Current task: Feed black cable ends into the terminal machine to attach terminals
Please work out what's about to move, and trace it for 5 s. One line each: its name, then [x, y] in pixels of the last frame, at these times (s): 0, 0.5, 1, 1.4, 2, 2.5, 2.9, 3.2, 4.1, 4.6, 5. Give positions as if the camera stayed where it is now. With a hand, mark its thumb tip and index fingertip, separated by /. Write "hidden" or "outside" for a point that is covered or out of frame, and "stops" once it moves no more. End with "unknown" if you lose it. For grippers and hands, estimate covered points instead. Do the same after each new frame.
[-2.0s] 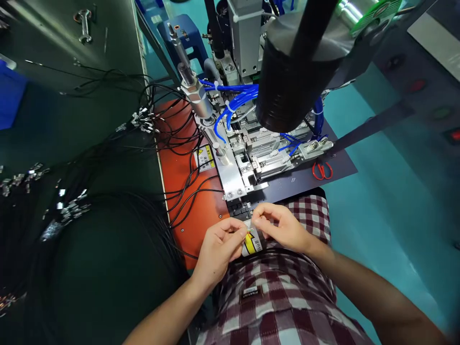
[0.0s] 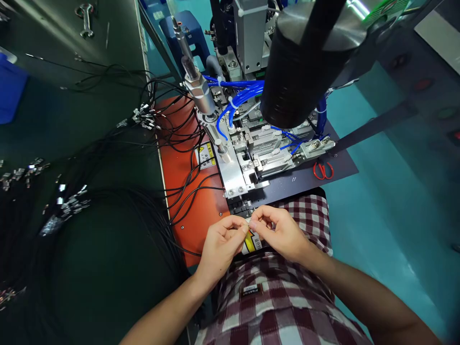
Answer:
black cable: [190, 252] [190, 252] [192, 251] [192, 251] [192, 252] [192, 252] [191, 253] [186, 252] [186, 242] stops
left hand: [249, 224]/[247, 231] [247, 224]/[245, 230] [248, 225]/[246, 229] [249, 227]/[247, 231] [246, 224]/[245, 228] [246, 224]/[245, 229] [248, 224]/[246, 227] [239, 220]/[241, 218] [230, 214]/[243, 205] stops
right hand: [250, 221]/[252, 228] [248, 225]/[253, 228] [248, 226]/[253, 228] [248, 225]/[253, 228] [249, 224]/[252, 228] [249, 222]/[251, 227] [251, 219]/[254, 227] [253, 207]/[256, 213] [251, 198]/[254, 204] [253, 199]/[255, 204] [252, 201]/[255, 207]

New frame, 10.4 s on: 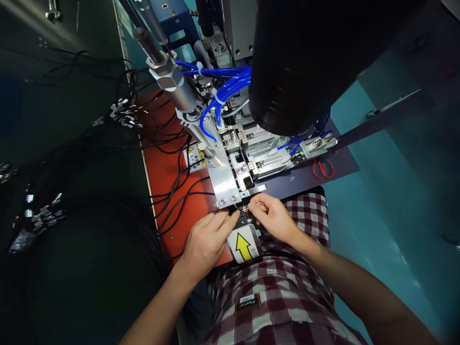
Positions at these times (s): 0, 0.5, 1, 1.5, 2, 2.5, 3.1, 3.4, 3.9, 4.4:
black cable: [175, 257] [176, 257] [175, 260] [178, 260] [177, 261] [178, 260] [191, 196] stops
left hand: [227, 223]/[238, 212] [227, 222]/[238, 212] [223, 232]/[238, 211] [222, 232]/[238, 212] [223, 233]/[239, 212] [228, 230]/[241, 212] [219, 249]/[216, 224] [218, 245]/[215, 221] [215, 243]/[213, 219] [191, 209]/[203, 202]
right hand: [248, 205]/[251, 210] [248, 205]/[251, 211] [247, 205]/[247, 209] [252, 205]/[252, 211] [252, 211]/[251, 215] [247, 204]/[251, 210] [246, 205]/[252, 212] [246, 204]/[251, 211] [272, 205]/[268, 213] [279, 210]/[276, 215]

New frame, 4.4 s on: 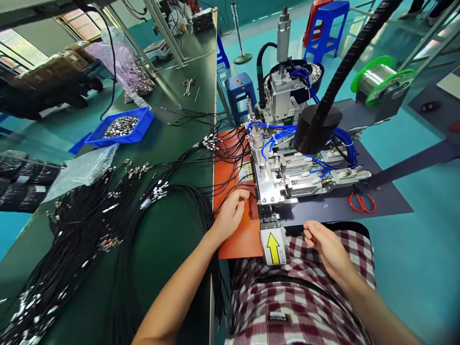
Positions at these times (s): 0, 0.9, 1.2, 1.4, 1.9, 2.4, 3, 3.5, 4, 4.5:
black cable: [229, 195] [245, 224] [256, 231] [230, 234] stops
left hand: [241, 203]/[249, 200] [231, 226]/[236, 224] [247, 235]/[253, 231] [269, 243]/[273, 234] [283, 237]/[286, 239] [283, 232]/[279, 236] [279, 230]/[276, 230] [274, 225]/[273, 230] [280, 229]/[278, 232] [281, 232]/[278, 234]
right hand: [307, 222]/[305, 229] [278, 240]/[276, 224] [287, 229]/[286, 228] [279, 238]/[278, 235] [288, 232]/[288, 233] [288, 225]/[287, 228] [280, 229]/[282, 234] [279, 232]/[282, 237] [282, 231]/[282, 231] [283, 231]/[283, 233]

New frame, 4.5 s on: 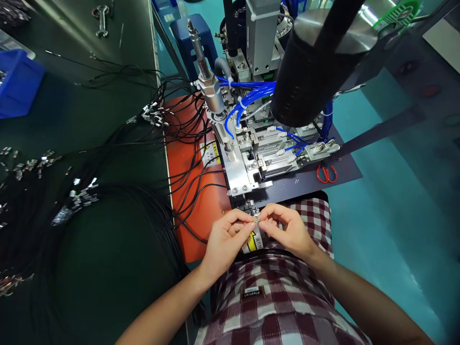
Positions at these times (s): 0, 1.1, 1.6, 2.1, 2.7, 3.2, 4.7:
left hand: [258, 224]/[255, 225] [259, 225]/[252, 231] [256, 224]/[251, 230] [257, 224]/[251, 230] [258, 225]/[252, 230] [254, 228]/[255, 227] [238, 212]/[245, 209]
right hand: [259, 222]/[260, 223] [255, 223]/[258, 226] [254, 222]/[256, 224] [257, 223]/[259, 227] [255, 224]/[257, 225] [256, 221]/[258, 227] [258, 200]/[262, 207]

